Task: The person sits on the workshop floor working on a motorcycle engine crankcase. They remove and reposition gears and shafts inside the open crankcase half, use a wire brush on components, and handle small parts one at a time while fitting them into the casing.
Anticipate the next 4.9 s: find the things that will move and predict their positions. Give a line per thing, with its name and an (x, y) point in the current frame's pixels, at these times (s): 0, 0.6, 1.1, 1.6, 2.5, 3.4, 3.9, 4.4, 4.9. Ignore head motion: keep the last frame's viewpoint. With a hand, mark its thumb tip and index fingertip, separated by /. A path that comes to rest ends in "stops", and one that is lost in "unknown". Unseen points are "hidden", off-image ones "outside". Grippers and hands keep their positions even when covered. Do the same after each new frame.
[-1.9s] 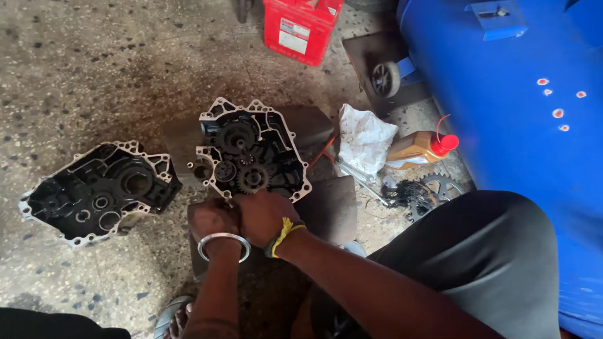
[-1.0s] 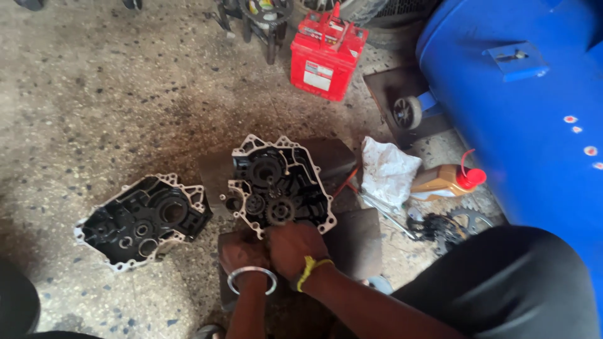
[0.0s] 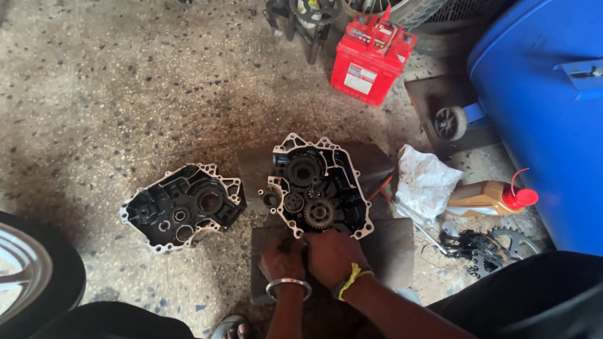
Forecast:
small metal hand tool: hidden hidden (312, 254) (299, 241) (299, 233) (290, 236) (284, 234) stops
left hand: (302, 240)/(291, 235) (301, 239)/(290, 239) (305, 261)/(292, 267) (264, 216)/(260, 219) (273, 216)/(276, 211) (270, 218)/(274, 215) (271, 213)/(274, 218) stops
right hand: (312, 246)/(307, 245) (313, 245)/(310, 242) (308, 251)/(304, 246) (305, 251)/(298, 236) (303, 240)/(297, 230) (292, 242)/(288, 232) (288, 242)/(288, 237) stops

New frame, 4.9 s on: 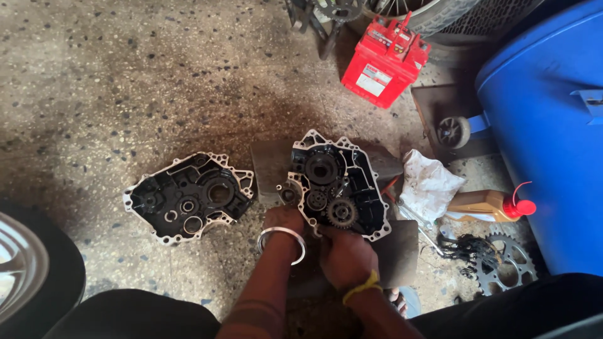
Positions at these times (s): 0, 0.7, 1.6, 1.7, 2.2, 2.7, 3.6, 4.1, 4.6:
small metal hand tool: (317, 231) (319, 233) hidden hidden hidden hidden (318, 245) (318, 238) (319, 233)
left hand: (292, 211)/(290, 215) (298, 211)/(294, 214) (300, 211)/(296, 218) (297, 211)/(293, 218) (296, 217)/(291, 221) (290, 213)/(287, 218) (291, 212)/(289, 216) (303, 218)/(298, 213) (308, 226)/(295, 222)

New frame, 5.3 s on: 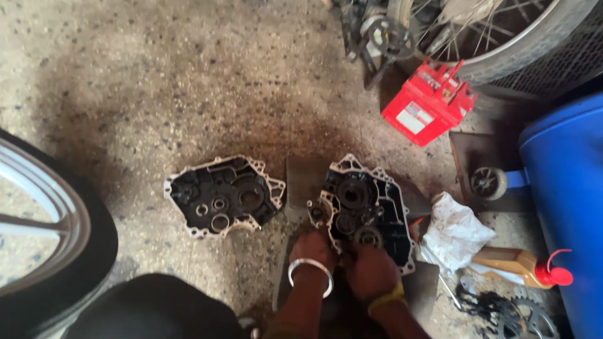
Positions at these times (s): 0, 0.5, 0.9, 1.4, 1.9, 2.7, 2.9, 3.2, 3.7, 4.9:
left hand: (335, 249)/(325, 237) (330, 241)/(323, 239) (334, 249)/(322, 227) (337, 248)/(324, 232) (336, 247)/(325, 229) (336, 252)/(324, 232) (333, 245)/(324, 232) (329, 239)/(323, 233) (332, 238)/(323, 235) (326, 233)/(324, 231)

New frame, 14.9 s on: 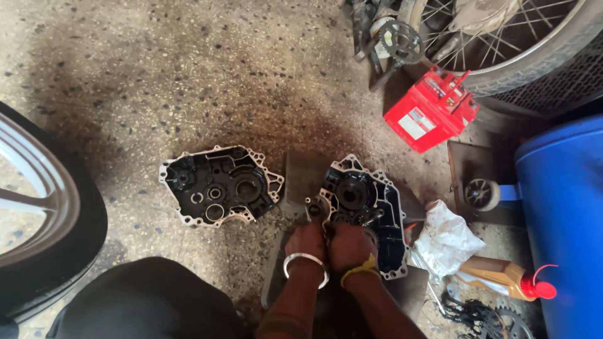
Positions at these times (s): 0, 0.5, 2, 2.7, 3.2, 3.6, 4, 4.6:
right hand: (334, 237)/(328, 228) (331, 238)/(330, 233) (331, 241)/(333, 240) (328, 241)/(330, 238) stops

